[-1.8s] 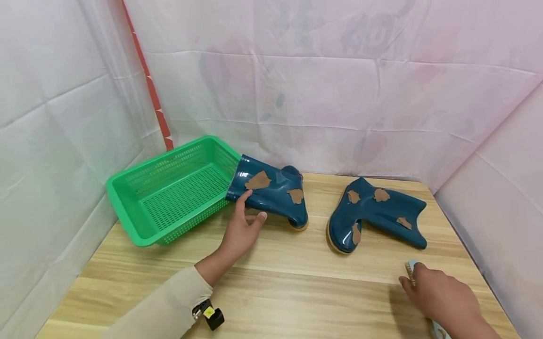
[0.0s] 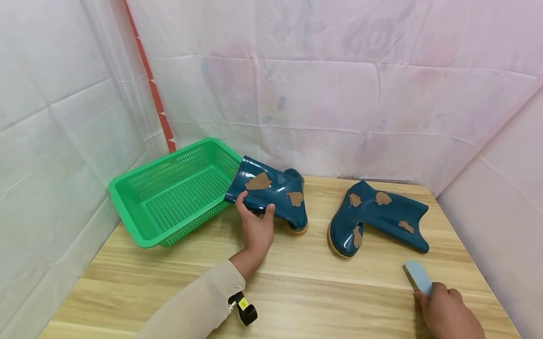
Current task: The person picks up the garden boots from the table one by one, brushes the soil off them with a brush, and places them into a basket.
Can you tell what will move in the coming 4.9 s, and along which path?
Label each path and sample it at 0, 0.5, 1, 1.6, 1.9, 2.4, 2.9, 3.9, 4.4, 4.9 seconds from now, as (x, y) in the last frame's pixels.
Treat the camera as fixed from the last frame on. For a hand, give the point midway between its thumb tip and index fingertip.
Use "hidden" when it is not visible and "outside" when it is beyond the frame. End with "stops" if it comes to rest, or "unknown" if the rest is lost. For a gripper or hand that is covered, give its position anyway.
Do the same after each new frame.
dark teal rubber boot: (271, 195) (272, 195) (275, 190) (281, 191) (280, 201) (280, 213) (272, 210) stops
light blue scrub brush: (421, 279) (415, 273) (412, 260) (405, 254) (400, 250) (393, 249) (379, 245) (329, 254) (330, 243) (336, 245)
left hand: (262, 198) (261, 192) (262, 183) (267, 181) (262, 187) (257, 194) (254, 207) (251, 197) stops

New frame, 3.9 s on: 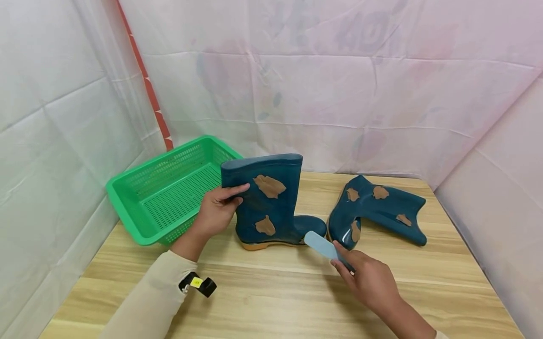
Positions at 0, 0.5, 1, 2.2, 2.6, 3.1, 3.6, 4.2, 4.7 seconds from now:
light blue scrub brush: (327, 250) (327, 239) (334, 241) stops
right hand: (339, 256) (340, 245) (345, 247) stops

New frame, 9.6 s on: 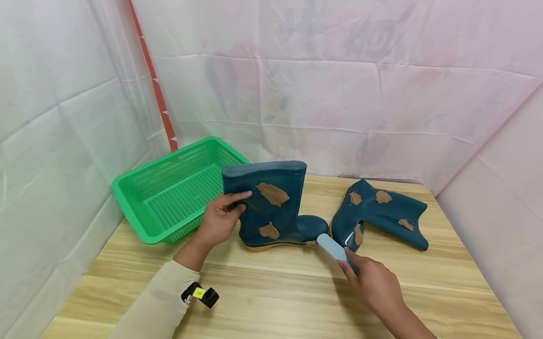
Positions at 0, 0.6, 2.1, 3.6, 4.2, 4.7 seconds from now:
light blue scrub brush: (336, 251) (330, 253) (302, 247) (282, 247) (288, 251) (283, 253)
right hand: (348, 257) (342, 260) (315, 254) (296, 253) (298, 253) (294, 256)

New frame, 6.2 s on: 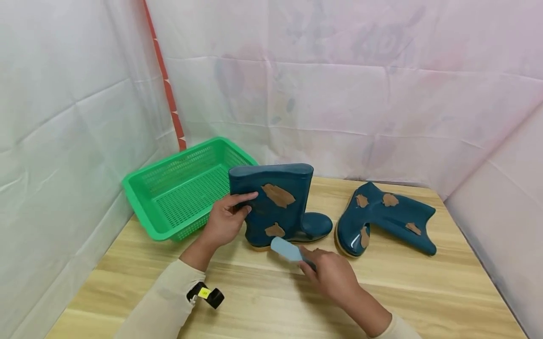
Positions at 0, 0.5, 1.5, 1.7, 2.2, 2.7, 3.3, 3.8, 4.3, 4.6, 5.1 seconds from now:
light blue scrub brush: (292, 252) (291, 244) (291, 252) (292, 240) (292, 246) (294, 255) (292, 245) (291, 243) (293, 248) (294, 239) (295, 236)

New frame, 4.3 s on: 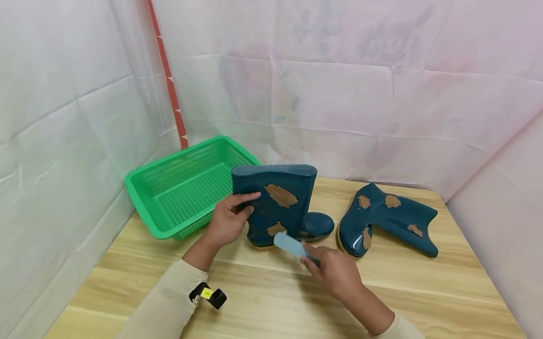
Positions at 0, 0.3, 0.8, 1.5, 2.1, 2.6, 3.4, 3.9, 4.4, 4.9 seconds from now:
light blue scrub brush: (295, 248) (296, 239) (298, 236) (294, 246) (299, 232) (293, 243) (295, 234) (291, 240) (288, 247) (290, 245)

